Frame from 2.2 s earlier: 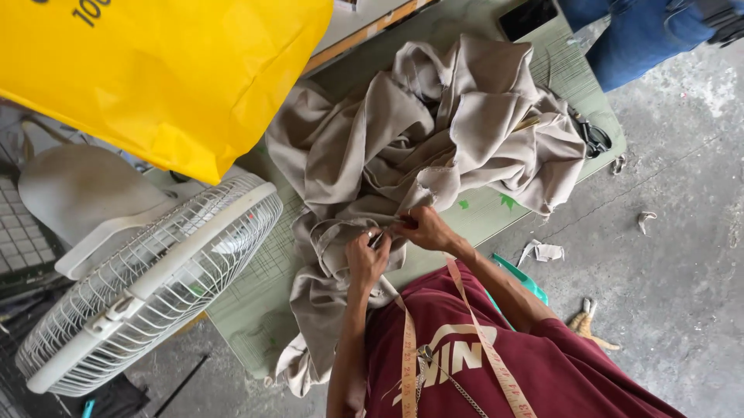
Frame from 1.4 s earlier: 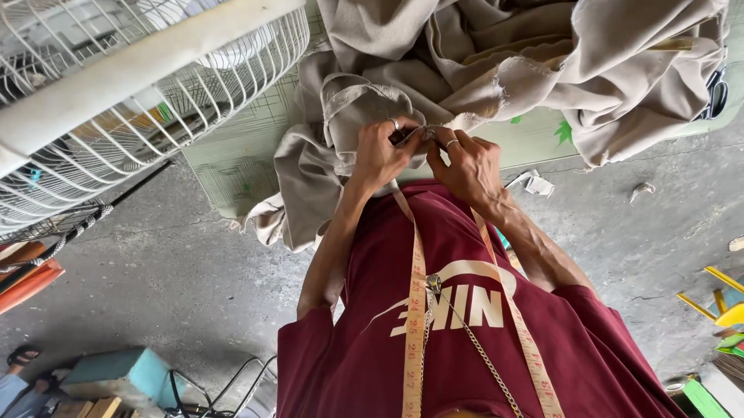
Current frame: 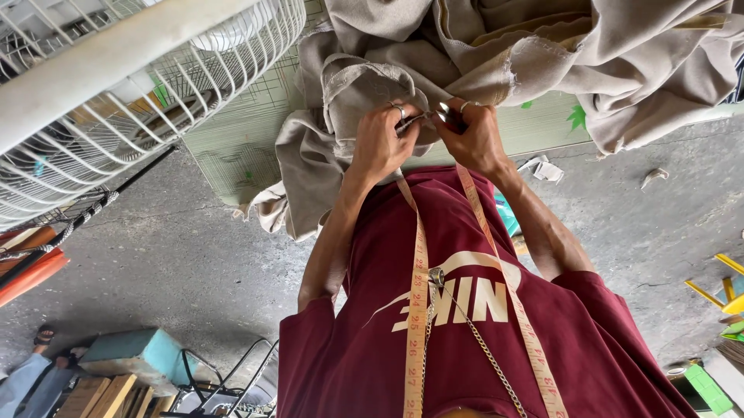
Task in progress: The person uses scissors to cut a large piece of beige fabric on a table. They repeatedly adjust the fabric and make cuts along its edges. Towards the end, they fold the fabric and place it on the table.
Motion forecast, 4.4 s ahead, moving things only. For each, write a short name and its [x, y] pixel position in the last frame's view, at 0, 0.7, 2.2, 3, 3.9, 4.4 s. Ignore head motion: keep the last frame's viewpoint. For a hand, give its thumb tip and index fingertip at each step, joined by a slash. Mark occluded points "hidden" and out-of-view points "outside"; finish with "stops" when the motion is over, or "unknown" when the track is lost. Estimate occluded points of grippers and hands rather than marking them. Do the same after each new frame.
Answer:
small black thread snips: [451, 116] [433, 121] [428, 114] [457, 109] [449, 109] [445, 109]
right hand: [435, 119]/[439, 120] [430, 126]/[439, 127] [432, 115]/[439, 117] [441, 110]/[449, 105] [430, 114]/[438, 115] [422, 110]/[439, 121]

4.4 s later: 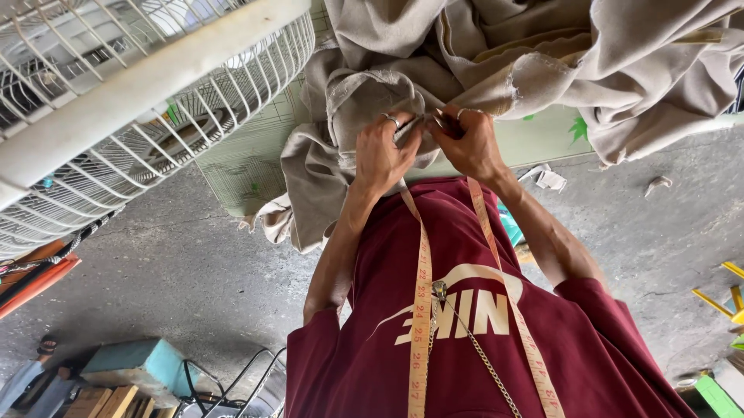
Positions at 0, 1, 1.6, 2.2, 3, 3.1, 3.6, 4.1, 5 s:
small black thread snips: [446, 122] [435, 127] [459, 114] [459, 172] [455, 149] [457, 145] [465, 137] [451, 130] [463, 121]
left hand: [420, 126]/[416, 123] [417, 124]/[419, 123] [410, 123]/[411, 124] [423, 95]/[408, 117] [401, 127]/[388, 105] [420, 145]/[406, 122] [429, 127]/[432, 124] [432, 125]/[436, 123] [425, 125]/[430, 123]
right hand: [424, 123]/[441, 133] [427, 123]/[438, 122] [443, 117]/[456, 128] [447, 169]/[443, 162] [437, 148]/[440, 140] [441, 145]/[440, 139] [450, 138]/[464, 125] [447, 124]/[448, 118] [444, 122]/[446, 118]

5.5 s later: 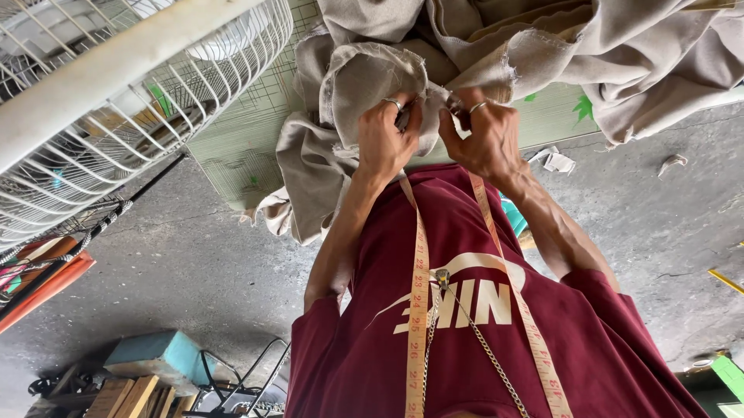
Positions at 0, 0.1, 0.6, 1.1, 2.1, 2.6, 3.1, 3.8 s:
small black thread snips: [458, 113] [458, 112] [456, 109] [455, 107] [438, 103] [449, 104] [455, 85] hidden
right hand: [440, 108]/[454, 97] [440, 114]/[443, 109] [433, 111]/[442, 106] [437, 113]/[446, 100] [432, 104]/[439, 98] [438, 100]/[441, 96] [438, 86]/[450, 97] [432, 105]/[437, 95]

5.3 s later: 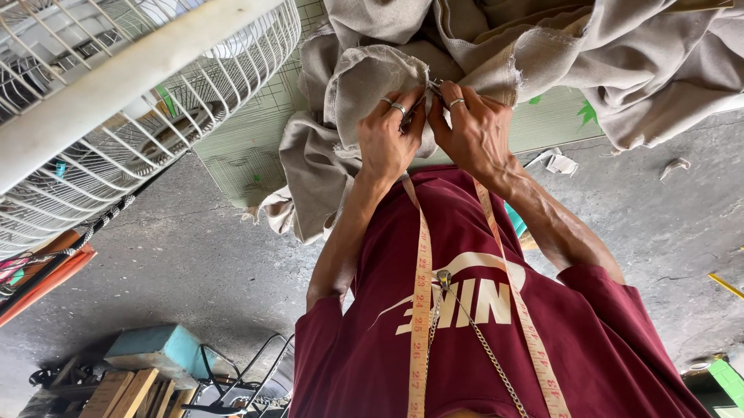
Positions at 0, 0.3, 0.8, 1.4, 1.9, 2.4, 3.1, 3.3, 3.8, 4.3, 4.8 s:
small black thread snips: hidden hidden [449, 100] [453, 102] hidden hidden hidden [445, 94] [463, 91] [459, 97] [455, 101]

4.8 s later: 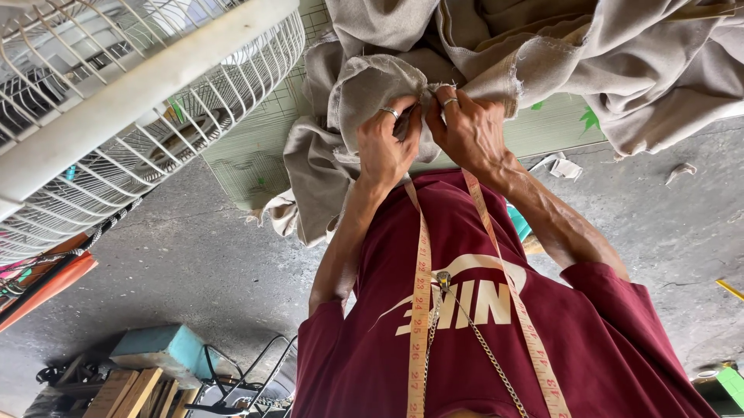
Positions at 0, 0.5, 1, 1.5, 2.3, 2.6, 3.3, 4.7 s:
large beige fabric: [511, 51] [508, 54] [509, 56] [500, 60] [524, 74] [536, 28] [487, 69] [528, 55]
small black thread snips: [456, 108] [453, 112] [479, 129] [491, 145] hidden hidden [442, 176] hidden
beige fabric offcut with narrow strip: [312, 180] [312, 180] [311, 186] [313, 186] [335, 171] [338, 163] [294, 192] [312, 153]
left hand: [419, 111]/[420, 107] [412, 98]/[411, 101] [403, 127]/[398, 115] [257, 218]/[266, 206] [276, 159]/[287, 154] [293, 162]/[308, 158] [197, 240]/[213, 235] [333, 203]/[276, 180]
right hand: [431, 103]/[440, 100] [438, 111]/[445, 113] [467, 120]/[450, 125] [470, 131]/[464, 132] [627, 236]/[623, 221] [587, 171]/[577, 166] [426, 178]/[429, 153] [583, 95]/[579, 132]

